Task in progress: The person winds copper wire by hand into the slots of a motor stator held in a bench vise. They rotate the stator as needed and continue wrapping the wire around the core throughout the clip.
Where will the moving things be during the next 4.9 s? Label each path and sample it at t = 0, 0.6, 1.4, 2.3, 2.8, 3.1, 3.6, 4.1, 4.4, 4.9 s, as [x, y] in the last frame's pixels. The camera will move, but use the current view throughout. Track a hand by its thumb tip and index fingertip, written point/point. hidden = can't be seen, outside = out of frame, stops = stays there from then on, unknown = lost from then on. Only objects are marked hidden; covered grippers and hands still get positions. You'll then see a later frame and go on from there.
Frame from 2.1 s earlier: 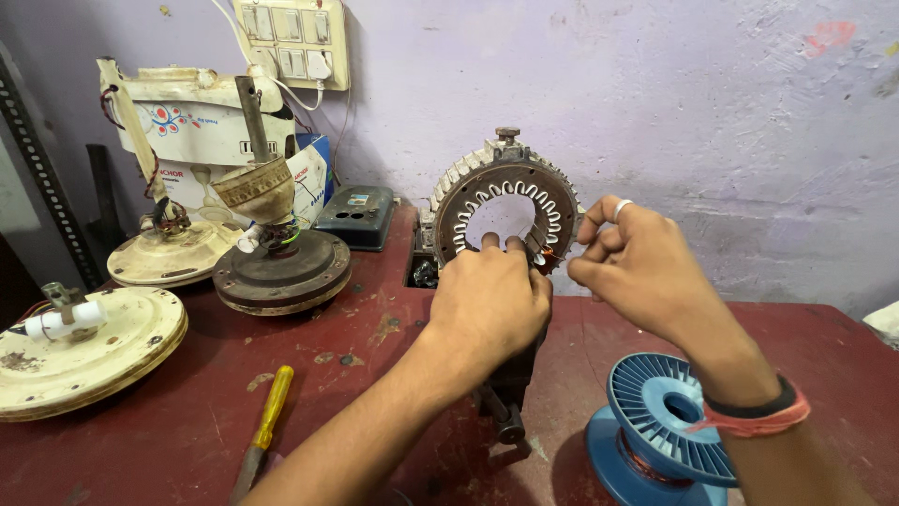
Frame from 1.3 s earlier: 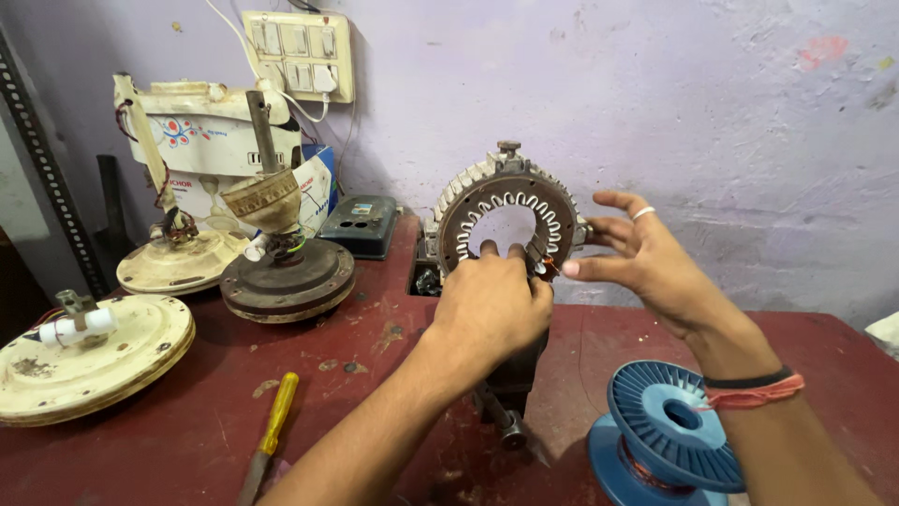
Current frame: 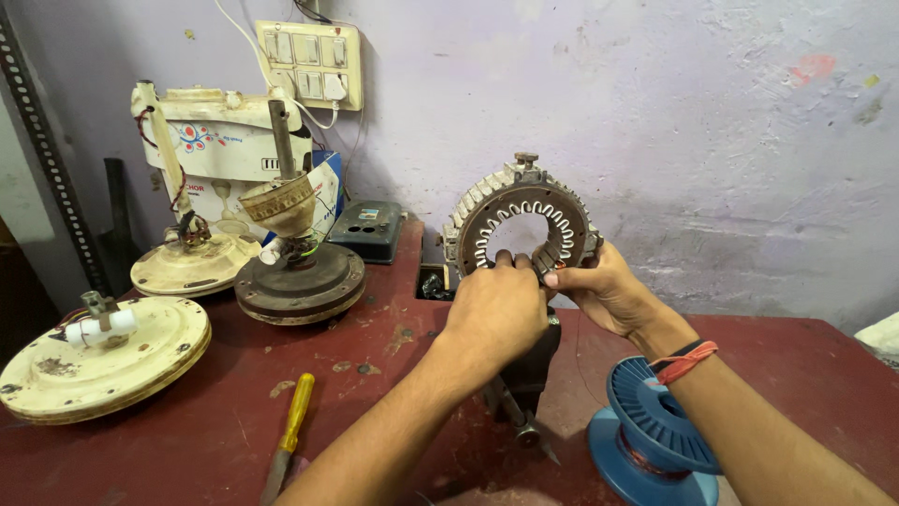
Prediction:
thin copper wire: [556, 273] [559, 273] [548, 277] [600, 307] [593, 313] [647, 273] [625, 318] [605, 291] [565, 268] [552, 275]
right hand: [548, 279]/[543, 251] [556, 278]/[548, 248] [567, 446]/[558, 371] [672, 336]/[656, 306] [604, 329]/[599, 327] [667, 270]/[652, 275] [718, 348]/[656, 353] [628, 306]/[619, 285] [627, 173]/[595, 196] [603, 209]/[550, 217]

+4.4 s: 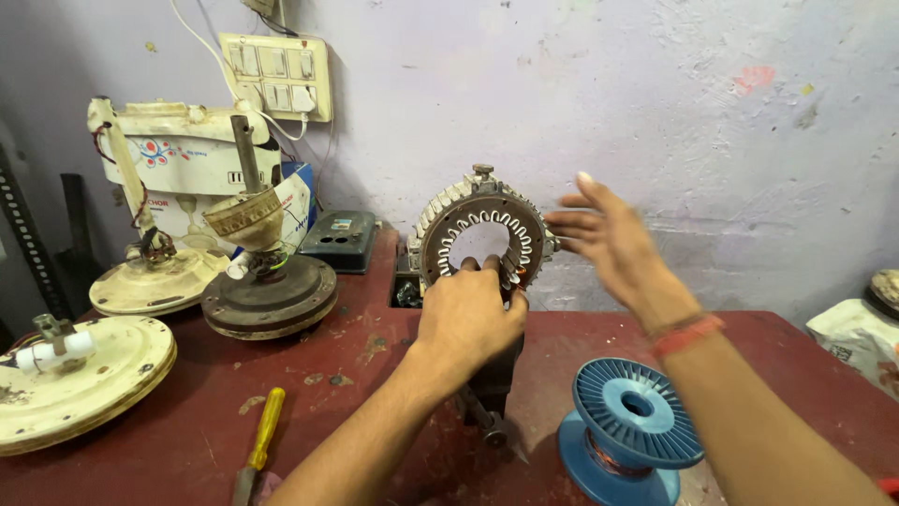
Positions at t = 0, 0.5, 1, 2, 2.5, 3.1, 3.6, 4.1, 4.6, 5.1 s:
thin copper wire: [530, 273] [518, 280] [519, 289] [527, 277] [529, 288] [551, 323] [578, 340] [575, 356] [552, 348] [516, 280]
left hand: [518, 291]/[490, 274] [518, 296]/[490, 274] [573, 324]/[528, 351] [526, 280]/[545, 280] [533, 296]/[548, 295] [590, 412]/[577, 421] [637, 468]/[592, 465] outside/[573, 501] [542, 494]/[513, 460] [503, 301]/[495, 249]
right hand: [584, 180]/[557, 202] [563, 215]/[515, 223] [542, 240]/[512, 232] [538, 243]/[524, 258] [534, 245]/[518, 254] [522, 280]/[505, 246] [526, 283]/[512, 257] [523, 282]/[510, 255] [519, 281]/[510, 255] [521, 275]/[501, 243]

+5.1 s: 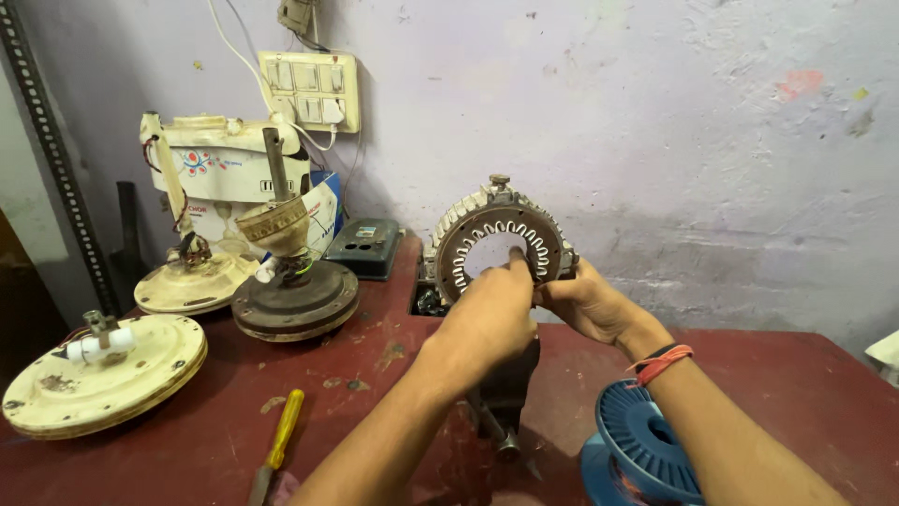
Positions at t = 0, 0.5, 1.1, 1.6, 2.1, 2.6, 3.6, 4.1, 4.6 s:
thin copper wire: [535, 291] [536, 287] [561, 366] [623, 283] [684, 373] [585, 404] [592, 362] [632, 297] [536, 285]
left hand: [521, 312]/[514, 259] [528, 300]/[514, 282] [520, 297]/[510, 287] [520, 296]/[512, 285] [520, 296]/[511, 282] [520, 295]/[510, 284] [523, 293]/[512, 285] [520, 291]/[511, 282] [516, 300]/[508, 287]
right hand: [540, 286]/[521, 254] [533, 280]/[511, 251] [574, 373]/[565, 373] [642, 283]/[637, 281] [733, 367]/[717, 380] [636, 481]/[615, 455] outside/[832, 503] [698, 323]/[682, 295] [536, 283]/[537, 248]

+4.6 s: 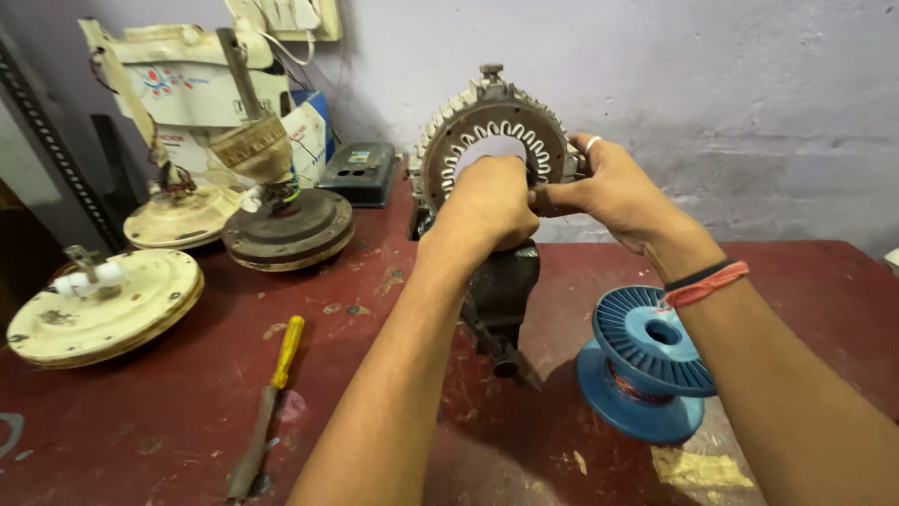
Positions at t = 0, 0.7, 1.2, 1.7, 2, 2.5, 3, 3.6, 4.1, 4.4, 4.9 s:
thin copper wire: [538, 201] [538, 211] [560, 241] [559, 258] [553, 265] [547, 218] [534, 197] [528, 197] [536, 195] [532, 199] [527, 206]
left hand: [517, 218]/[509, 205] [519, 229]/[515, 207] [528, 298]/[553, 219] [513, 299]/[550, 232] [515, 305]/[549, 234] [534, 301]/[552, 232] [502, 246]/[532, 209] [482, 227]/[515, 203] [483, 237]/[521, 203] [495, 233]/[517, 203] [495, 227]/[509, 205]
right hand: [537, 197]/[540, 160] [539, 218]/[551, 202] [576, 275]/[587, 257] [580, 322]/[566, 291] [597, 336]/[565, 322] [563, 223]/[547, 216] [538, 181]/[530, 165] [539, 177]/[535, 162] [558, 187]/[545, 180] [551, 188]/[552, 191] [539, 194]/[543, 184]

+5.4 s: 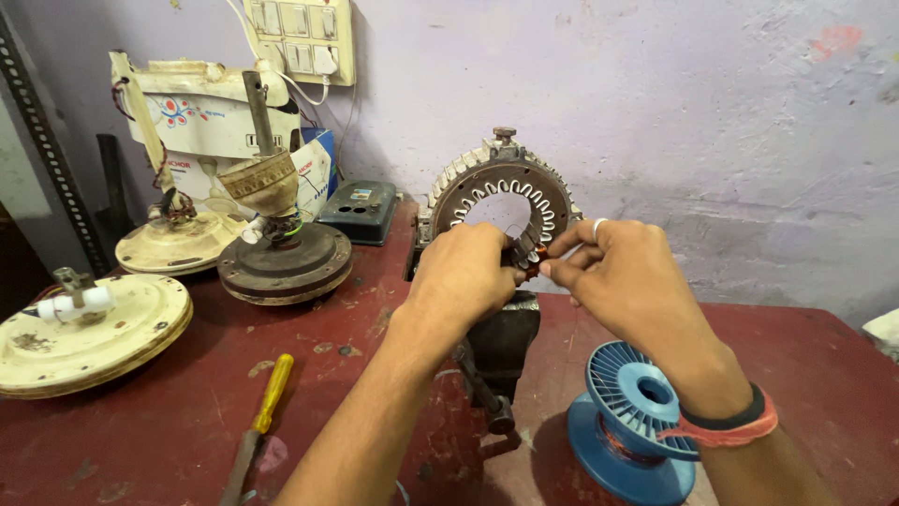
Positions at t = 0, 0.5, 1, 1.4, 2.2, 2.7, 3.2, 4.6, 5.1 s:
thin copper wire: [538, 261] [532, 264] [528, 261] [528, 261] [537, 256] [527, 252] [514, 255] [524, 273] [529, 278]
left hand: [519, 272]/[500, 262] [514, 275]/[489, 253] [524, 267]/[495, 258] [515, 272]/[500, 271] [515, 283]/[499, 270] [510, 280]/[496, 243] [515, 280]/[513, 228] [516, 334]/[507, 346] [516, 342]/[506, 367]
right hand: [552, 266]/[555, 256] [541, 258]/[546, 257] [533, 247]/[559, 249] [531, 248]/[556, 251] [606, 168]/[604, 185] [573, 171]/[528, 195] [581, 171]/[510, 190] [586, 177]/[516, 198] [586, 176]/[524, 200]

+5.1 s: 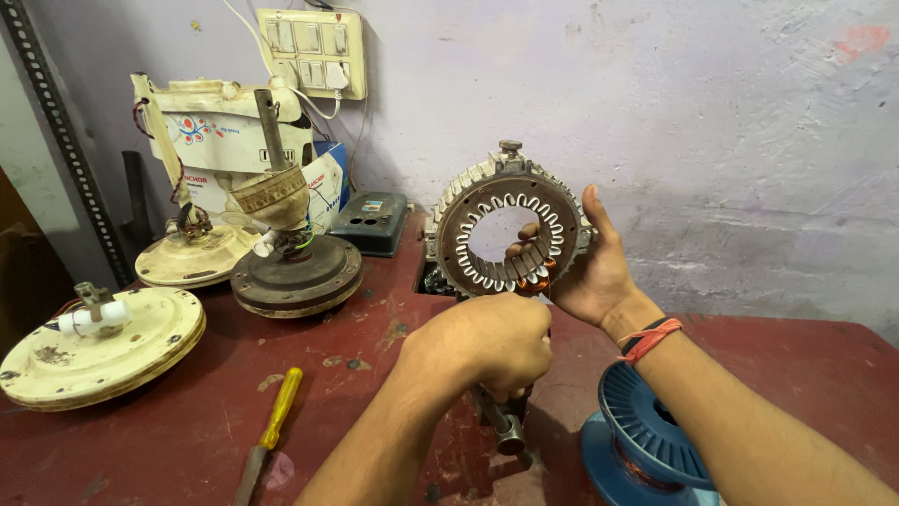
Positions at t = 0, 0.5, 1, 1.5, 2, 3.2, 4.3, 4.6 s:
thin copper wire: [539, 292] [556, 295] [566, 314] [572, 306] [566, 315] [548, 277] [545, 286] [546, 285]
left hand: [526, 359]/[516, 384] [547, 370]/[523, 387] [593, 401]/[535, 401] [610, 388]/[558, 385] [589, 421]/[565, 428] [540, 380]/[527, 293] [511, 382]/[532, 282] [514, 377]/[531, 285]
right hand: [597, 187]/[534, 212] [600, 188]/[535, 213] [607, 217]/[547, 226] [560, 269]/[534, 234] [549, 283]/[529, 241] [553, 285]/[531, 252] [558, 263]/[532, 240] [564, 259]/[537, 242]

